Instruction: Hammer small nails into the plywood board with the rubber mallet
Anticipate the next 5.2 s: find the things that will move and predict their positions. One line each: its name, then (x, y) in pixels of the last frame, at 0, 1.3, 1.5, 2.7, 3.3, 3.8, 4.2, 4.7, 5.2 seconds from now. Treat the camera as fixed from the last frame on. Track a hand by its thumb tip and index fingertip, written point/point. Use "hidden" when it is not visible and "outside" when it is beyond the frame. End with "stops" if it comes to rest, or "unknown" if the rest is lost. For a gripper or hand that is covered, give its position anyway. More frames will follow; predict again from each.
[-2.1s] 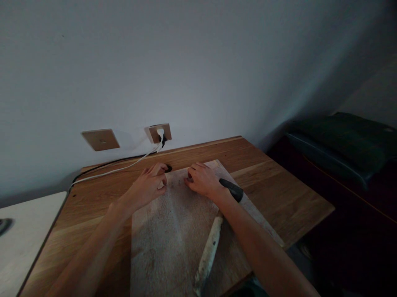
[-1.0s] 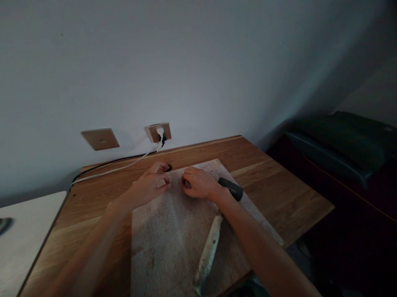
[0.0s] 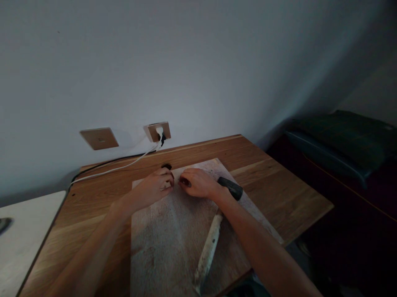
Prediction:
left hand: (170, 187)/(172, 189) (172, 185)/(173, 183) (173, 185)/(173, 182) (153, 191)/(159, 190) (154, 189)/(159, 189) (156, 187)/(160, 189) (162, 179)/(162, 183) (162, 183)/(165, 184) (171, 179)/(173, 182)
right hand: (178, 185)/(181, 184) (179, 184)/(173, 185) (180, 185)/(173, 185) (176, 187)/(179, 185) stops

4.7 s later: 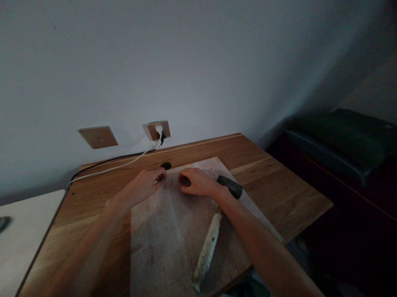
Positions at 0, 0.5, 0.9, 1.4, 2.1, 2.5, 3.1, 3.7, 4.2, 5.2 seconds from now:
left hand: (162, 182)/(165, 182) (170, 178)/(173, 181) (169, 182)/(172, 184) (168, 181)/(170, 182) (169, 178)/(176, 178) (174, 177)/(178, 182) (174, 177)/(177, 183) (178, 176)/(178, 179) (177, 173)/(178, 176) (174, 173)/(176, 177)
right hand: (176, 187)/(179, 184) (176, 188)/(179, 184) (182, 186)/(179, 186) (181, 187)/(179, 185) (185, 186)/(184, 187) (189, 201)/(187, 202) (186, 201)/(184, 201) (186, 202)/(184, 201) (185, 201)/(184, 199) (195, 174)/(194, 176)

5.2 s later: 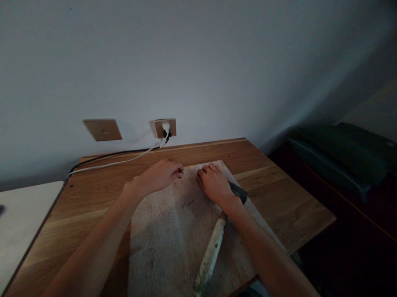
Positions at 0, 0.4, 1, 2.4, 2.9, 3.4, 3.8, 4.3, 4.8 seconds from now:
left hand: (179, 173)/(180, 178) (177, 173)/(180, 178) (177, 173)/(181, 179) (175, 173)/(181, 178) (178, 174)/(180, 181) (183, 177)/(187, 182) (178, 197)/(180, 201) (184, 201)/(186, 205) (186, 211)/(185, 210)
right hand: (199, 175)/(198, 177) (210, 166)/(205, 164) (205, 177)/(207, 175) (198, 187)/(194, 187) (211, 172)/(214, 171) (193, 177)/(188, 176) (192, 203)/(196, 201) (194, 208)/(196, 201) (193, 212)/(191, 201)

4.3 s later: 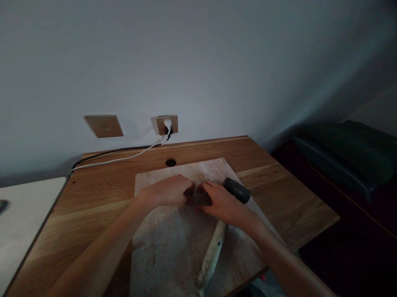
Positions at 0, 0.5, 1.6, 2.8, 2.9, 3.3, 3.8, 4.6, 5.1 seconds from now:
left hand: (186, 199)/(187, 202) (187, 209)/(187, 207) (183, 188)/(182, 184) (184, 184)/(181, 179) (184, 185)/(181, 180) (182, 184)/(181, 180) (174, 200)/(180, 186) (204, 221)/(204, 194) (206, 214)/(211, 216)
right hand: (196, 206)/(198, 198) (195, 209)/(193, 199) (192, 205)/(185, 207) (199, 216)/(184, 206) (200, 219)/(187, 197) (193, 188)/(187, 185) (221, 205)/(214, 202) (227, 228)/(219, 215) (250, 222)/(245, 203)

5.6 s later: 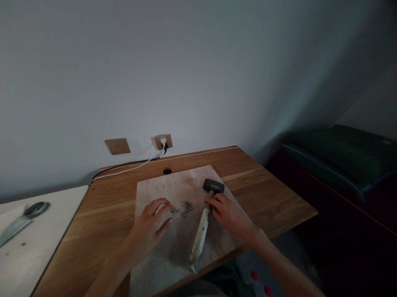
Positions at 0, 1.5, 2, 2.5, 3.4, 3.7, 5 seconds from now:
rubber mallet with black head and worn white handle: (205, 215) (205, 215) (205, 215) (205, 215) (205, 215) (201, 223) (237, 219)
square plywood board: (184, 219) (122, 234) (121, 235) (149, 227) (181, 220) stops
right hand: (215, 208)/(203, 201) (179, 235)/(174, 221) (179, 233)/(173, 223) (197, 218)/(193, 212) (211, 221)/(206, 210) (194, 227)/(191, 221) (239, 216)/(233, 210)

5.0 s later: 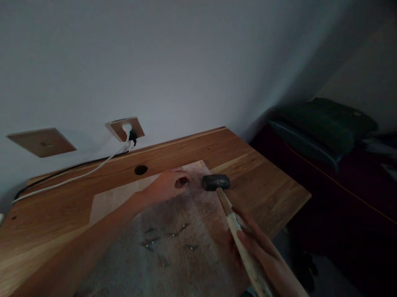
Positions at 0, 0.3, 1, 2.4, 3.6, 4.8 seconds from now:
rubber mallet with black head and worn white handle: (234, 224) (240, 227) (237, 233) (232, 238) stops
left hand: (182, 186)/(189, 185) (188, 180)/(192, 180) (184, 178)/(189, 177) (185, 180)/(190, 179) (182, 182)/(187, 180) (182, 183)/(188, 179)
right hand: (239, 227)/(229, 212) (246, 229)/(229, 234) (239, 237)/(230, 224) (236, 247)/(225, 239) (233, 245)/(224, 239) (233, 244)/(224, 238)

